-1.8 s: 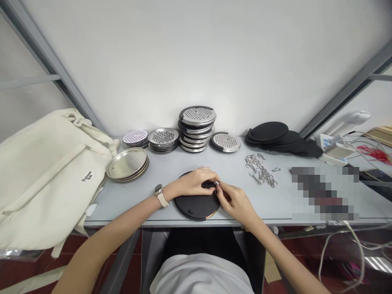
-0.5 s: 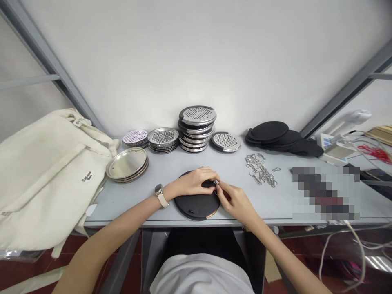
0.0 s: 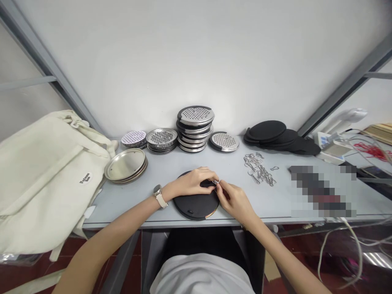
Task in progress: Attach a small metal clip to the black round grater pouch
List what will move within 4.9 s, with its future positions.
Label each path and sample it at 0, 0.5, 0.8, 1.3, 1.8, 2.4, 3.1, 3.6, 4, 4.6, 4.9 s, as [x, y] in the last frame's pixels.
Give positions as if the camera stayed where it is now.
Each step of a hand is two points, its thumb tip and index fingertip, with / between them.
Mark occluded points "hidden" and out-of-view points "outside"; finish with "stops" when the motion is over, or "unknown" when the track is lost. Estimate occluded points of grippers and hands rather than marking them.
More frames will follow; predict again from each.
left hand: [213, 188]/[219, 186] [214, 189]/[219, 186] [213, 187]/[218, 185] [212, 187]/[218, 182] [212, 187]/[218, 182] [212, 188]/[218, 184] [213, 187]/[213, 182] [213, 187]/[212, 184] stops

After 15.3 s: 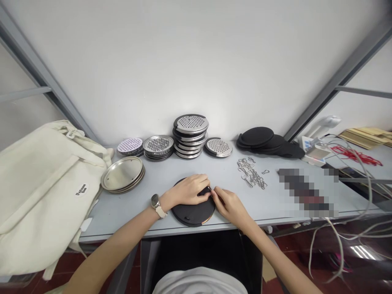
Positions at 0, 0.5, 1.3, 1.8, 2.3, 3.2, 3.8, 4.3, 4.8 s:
left hand: [210, 193]/[206, 192] [209, 193]/[208, 192] [209, 193]/[207, 192] [209, 194]/[207, 192] [210, 193]/[207, 192] [206, 187]/[208, 183] [208, 193]/[211, 189] [208, 192]/[207, 193] [208, 192]/[208, 193]

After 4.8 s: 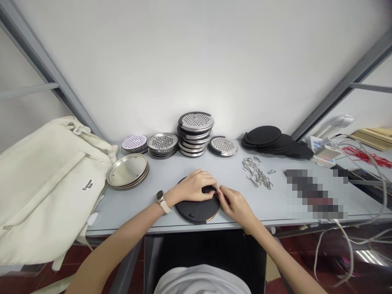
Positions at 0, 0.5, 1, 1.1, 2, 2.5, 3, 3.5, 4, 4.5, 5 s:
left hand: [213, 191]/[213, 192] [214, 192]/[215, 192] [214, 191]/[213, 192] [213, 191]/[213, 192] [214, 190]/[215, 191] [213, 188]/[214, 190] [213, 188]/[218, 186] [213, 188]/[221, 184] stops
right hand: [219, 192]/[221, 201] [220, 192]/[222, 200] [218, 193]/[220, 203] [218, 193]/[220, 202] [219, 192]/[225, 201] [217, 193]/[221, 201] [218, 190]/[219, 197] [218, 190]/[217, 195] [218, 190]/[215, 191] stops

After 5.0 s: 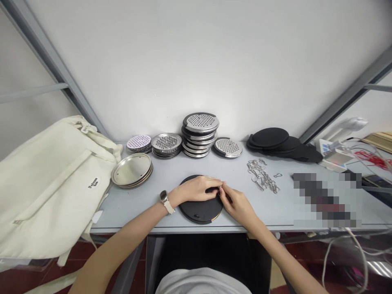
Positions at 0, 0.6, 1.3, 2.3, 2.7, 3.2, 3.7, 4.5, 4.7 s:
left hand: [216, 192]/[227, 187] [217, 191]/[230, 185] [218, 191]/[229, 184] [218, 192]/[229, 185] [217, 194]/[231, 189] [218, 192]/[231, 178] [217, 193]/[229, 178] [218, 191]/[219, 189] [218, 193]/[220, 190]
right hand: [221, 191]/[217, 191] [224, 192]/[220, 190] [221, 192]/[217, 192] [221, 190]/[216, 189] [223, 191]/[220, 193] [222, 191]/[217, 192] [221, 191]/[218, 195] [222, 191]/[225, 200] [223, 191]/[226, 200]

